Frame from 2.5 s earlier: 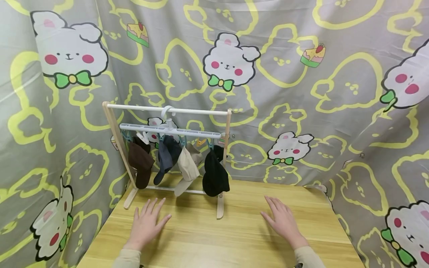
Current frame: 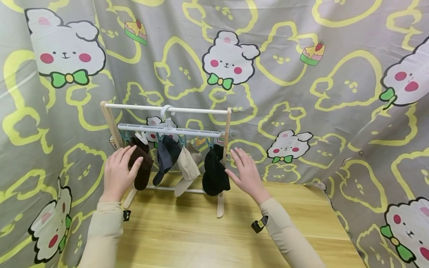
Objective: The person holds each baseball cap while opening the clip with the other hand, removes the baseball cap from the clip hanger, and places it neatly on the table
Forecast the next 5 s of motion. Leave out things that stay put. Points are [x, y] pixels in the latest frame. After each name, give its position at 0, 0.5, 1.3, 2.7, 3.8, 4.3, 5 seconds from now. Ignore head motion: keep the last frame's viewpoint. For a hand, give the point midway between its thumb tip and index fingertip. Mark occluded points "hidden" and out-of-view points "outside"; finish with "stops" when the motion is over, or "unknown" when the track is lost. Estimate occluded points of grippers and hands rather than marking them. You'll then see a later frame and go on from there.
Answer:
wooden rack with white rails: [166, 109] [166, 109] [166, 109] [168, 109] [177, 112] [192, 112] [210, 113]
pale blue clip hanger: [168, 130] [168, 130] [168, 130] [169, 130] [179, 133] [193, 134] [210, 134]
brown baseball cap: [142, 162] [142, 162] [142, 162] [140, 162] [146, 165] [158, 168] [174, 169]
left hand: [136, 154] [129, 139] [128, 118] [135, 109] [145, 111] [160, 111] [179, 111]
right hand: [229, 161] [222, 145] [209, 123] [200, 113] [212, 114] [226, 115] [246, 117]

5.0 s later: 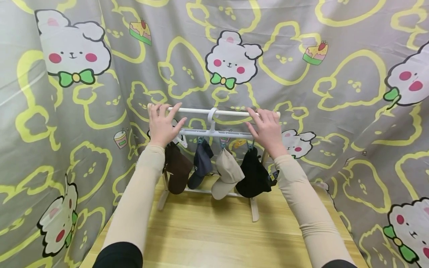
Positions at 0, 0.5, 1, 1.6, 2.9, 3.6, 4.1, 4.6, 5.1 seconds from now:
wooden rack with white rails: [213, 112] [226, 112] [236, 113] [246, 113] [250, 113] stops
pale blue clip hanger: [212, 133] [224, 134] [233, 134] [242, 134] [246, 134] stops
brown baseball cap: [178, 167] [187, 168] [196, 169] [205, 168] [207, 167] stops
left hand: [183, 110] [194, 112] [204, 113] [214, 114] [218, 115] [212, 121] [208, 134] [205, 145] [204, 154]
right hand: [248, 116] [261, 116] [271, 116] [282, 117] [286, 116] [288, 120] [287, 127] [277, 136] [267, 142]

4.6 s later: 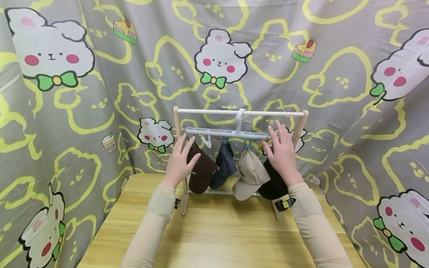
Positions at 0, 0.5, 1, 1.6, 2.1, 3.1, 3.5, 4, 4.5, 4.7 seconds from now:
brown baseball cap: [202, 170] [202, 170] [202, 170] [202, 170] [204, 167] [204, 170] [204, 172] [202, 176] [201, 180] [201, 182]
left hand: [196, 146] [196, 155] [194, 161] [196, 162] [197, 160] [199, 165] [199, 168] [198, 172] [198, 175] [198, 176]
right hand: [268, 135] [259, 141] [246, 146] [238, 148] [234, 149] [225, 152] [220, 154] [213, 158] [206, 160] [204, 159]

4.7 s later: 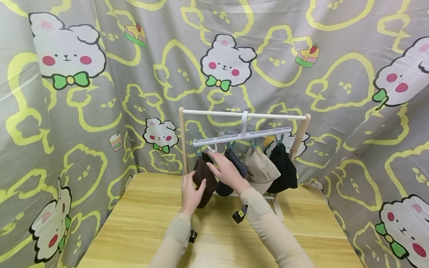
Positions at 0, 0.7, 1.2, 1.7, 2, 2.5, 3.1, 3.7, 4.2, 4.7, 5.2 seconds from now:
brown baseball cap: [204, 180] [203, 185] [201, 186] [199, 186] [198, 187] [197, 188] [196, 189] stops
left hand: [201, 176] [200, 180] [199, 182] [197, 183] [197, 184] [197, 184] [197, 185] stops
right hand: [208, 159] [205, 156] [204, 157] [199, 159] stops

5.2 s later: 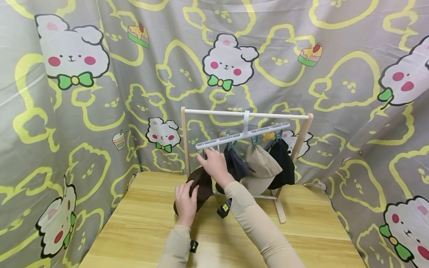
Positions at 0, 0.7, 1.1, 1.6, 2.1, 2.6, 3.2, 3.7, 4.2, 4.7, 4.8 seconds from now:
brown baseball cap: [195, 190] [195, 190] [194, 190] [192, 191] [191, 192] [188, 194] [185, 195] [177, 196] [170, 199] [165, 202] [164, 202]
left hand: [196, 185] [194, 186] [192, 187] [190, 188] [188, 189] [185, 191] [182, 194] [174, 195] [167, 196] [165, 198] [165, 199]

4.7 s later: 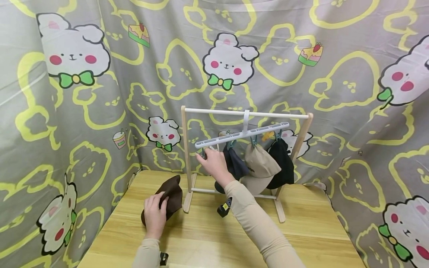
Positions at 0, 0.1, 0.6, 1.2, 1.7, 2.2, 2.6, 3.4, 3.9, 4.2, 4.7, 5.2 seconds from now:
brown baseball cap: [165, 200] [164, 201] [162, 204] [161, 208] [157, 209] [154, 210] [151, 210] [147, 209] [145, 208] stops
left hand: [165, 197] [165, 197] [163, 200] [164, 204] [162, 208] [157, 211] [154, 213] [149, 216] [146, 216] stops

